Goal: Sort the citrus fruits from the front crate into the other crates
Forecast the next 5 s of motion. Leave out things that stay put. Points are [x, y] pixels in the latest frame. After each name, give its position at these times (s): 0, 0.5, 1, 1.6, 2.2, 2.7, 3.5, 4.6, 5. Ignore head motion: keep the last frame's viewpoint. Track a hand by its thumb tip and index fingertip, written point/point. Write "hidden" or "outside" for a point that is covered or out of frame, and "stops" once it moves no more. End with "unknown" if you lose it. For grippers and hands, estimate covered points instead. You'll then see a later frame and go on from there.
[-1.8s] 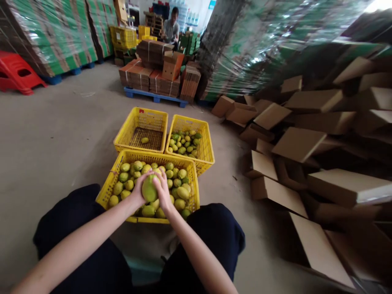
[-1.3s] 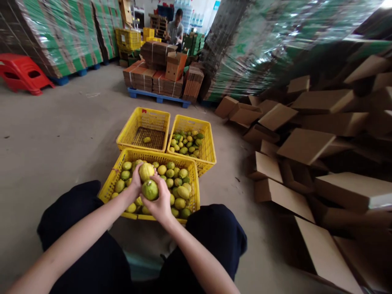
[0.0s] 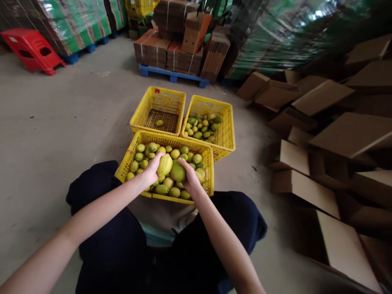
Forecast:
ridged yellow lemon: [164, 165] [168, 159] [171, 160] [172, 158] [171, 157] [175, 160] [175, 154] stops
large green lemon: [178, 171] [184, 166] [185, 166] [187, 166] [187, 165] [190, 167] [196, 159] [189, 171] [194, 165]
left hand: [164, 153]/[166, 155] [164, 149]/[172, 158] [171, 148]/[174, 160] [180, 159]/[176, 159] [182, 167]/[173, 156] [177, 158]/[172, 159] [176, 168]/[175, 147] [179, 169]/[177, 142] [178, 170]/[178, 149]
right hand: [178, 158]/[175, 161] [188, 157]/[181, 159] [189, 156]/[182, 162] [192, 155]/[185, 159] [192, 155]/[185, 159] [194, 156]/[187, 160] [184, 168]/[197, 150] [182, 184]/[192, 160] [186, 174]/[196, 155]

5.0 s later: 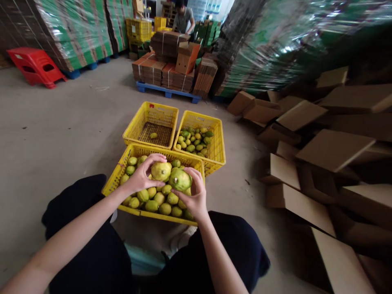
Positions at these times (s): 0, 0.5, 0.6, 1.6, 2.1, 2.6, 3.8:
ridged yellow lemon: [161, 171] [151, 166] [149, 168] [146, 175] [150, 175] hidden [159, 176]
left hand: [165, 185]/[165, 164] [153, 154]/[161, 159] [154, 153]/[161, 160] [150, 162]/[162, 161] [151, 164]/[160, 161] unknown
right hand: [172, 189]/[182, 170] [187, 174]/[180, 169] [186, 173]/[177, 170] [186, 169]/[178, 168] [186, 173]/[181, 171] [186, 169]/[177, 167] [178, 182]/[193, 167]

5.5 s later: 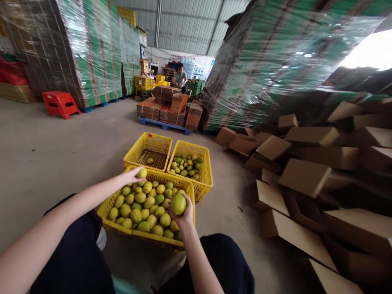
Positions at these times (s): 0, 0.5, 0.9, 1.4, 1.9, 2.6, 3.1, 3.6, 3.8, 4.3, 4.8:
ridged yellow lemon: [141, 173] [162, 156] stops
large green lemon: [178, 204] [171, 218] [187, 190] [192, 160] stops
large bumpy yellow-green lemon: [149, 202] [149, 202] [149, 202] [149, 202] [149, 202] [150, 200] [198, 182] [197, 180] [192, 178] [173, 190] [173, 192]
small yellow lemon: hidden hidden hidden hidden hidden hidden [125, 217] [143, 195] [149, 188] [160, 183] [160, 186]
right hand: [183, 193]/[178, 196] [174, 202]/[169, 207] [184, 187]/[182, 187] [162, 217]/[161, 213] [166, 223]/[167, 216] [150, 208]/[149, 201] [198, 187]/[198, 181] [195, 180]/[193, 177] [191, 178]/[189, 175] [169, 192]/[172, 184] [167, 194]/[173, 186]

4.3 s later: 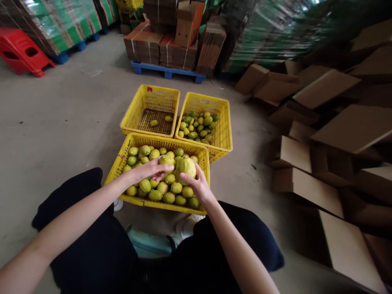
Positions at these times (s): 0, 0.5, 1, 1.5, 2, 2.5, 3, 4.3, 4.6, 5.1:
large bumpy yellow-green lemon: [185, 170] [186, 175] [187, 157] [183, 159] [184, 157] [185, 152] [176, 166] [176, 167] [177, 163] [179, 159]
small yellow lemon: [167, 163] [168, 166] [168, 152] [163, 156] [165, 151] [166, 145] [160, 159] [158, 155] [157, 154] [159, 151]
left hand: [176, 166]/[172, 167] [177, 175]/[174, 160] [173, 160]/[172, 146] [164, 146]/[167, 150] [167, 147]/[164, 144] [161, 140]/[164, 137] [169, 155]/[164, 149] [156, 147]/[167, 146] [155, 146]/[165, 147] [151, 143]/[170, 154]
right hand: [179, 174]/[183, 160] [177, 177]/[184, 163] [176, 163]/[190, 147] [182, 154]/[185, 147] [184, 151]/[187, 151] [183, 154]/[191, 143] [167, 162]/[171, 158] [180, 156]/[167, 155] [179, 156]/[171, 154] [184, 147]/[171, 157]

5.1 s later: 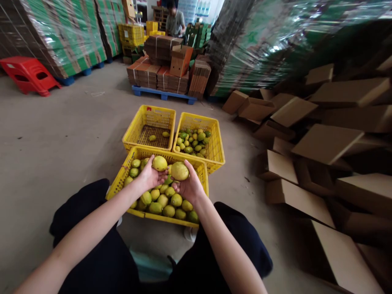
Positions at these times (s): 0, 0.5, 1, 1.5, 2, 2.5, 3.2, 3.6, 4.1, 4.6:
large bumpy yellow-green lemon: [179, 171] [184, 165] [186, 161] [181, 172] [182, 172] [183, 174] [184, 173] [184, 173] [182, 172] [182, 170]
small yellow lemon: [160, 163] [165, 161] [169, 159] [163, 167] [166, 166] [167, 165] [170, 166] [170, 165] [164, 170] [158, 162]
left hand: [153, 156]/[170, 166] [171, 175]/[164, 153] [166, 164]/[165, 152] [172, 179]/[167, 161] [172, 176]/[169, 160] [164, 157]/[172, 159] [169, 160]/[168, 160] [169, 161]/[165, 159] [166, 157]/[171, 168] [158, 152]/[159, 156]
right hand: [183, 160]/[171, 168] [174, 173]/[188, 156] [185, 167]/[190, 155] [173, 170]/[175, 165] [180, 165]/[177, 163] [186, 166]/[179, 164] [188, 166]/[181, 164] [188, 165]/[182, 164] [184, 162]/[175, 169] unknown

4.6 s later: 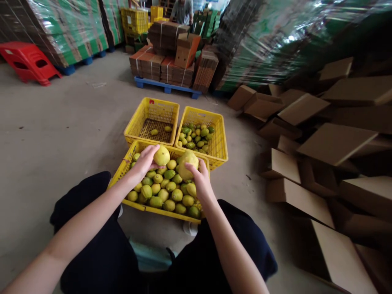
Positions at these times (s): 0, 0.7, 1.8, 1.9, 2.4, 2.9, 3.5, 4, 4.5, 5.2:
large bumpy yellow-green lemon: [186, 165] [187, 162] [190, 169] [191, 168] [187, 164] [193, 172] [186, 179] [184, 182] [195, 177] [189, 173]
small yellow lemon: [161, 156] [168, 158] [161, 156] [161, 157] [162, 160] [159, 159] [158, 171] [159, 173] [155, 171] [158, 162]
left hand: [161, 146]/[162, 150] [173, 168]/[172, 150] [167, 157]/[167, 154] [167, 156]/[167, 154] [161, 151]/[168, 151] [161, 147]/[169, 153] [165, 151]/[172, 165] [167, 157]/[170, 172] [165, 154]/[166, 169] [160, 152]/[163, 151]

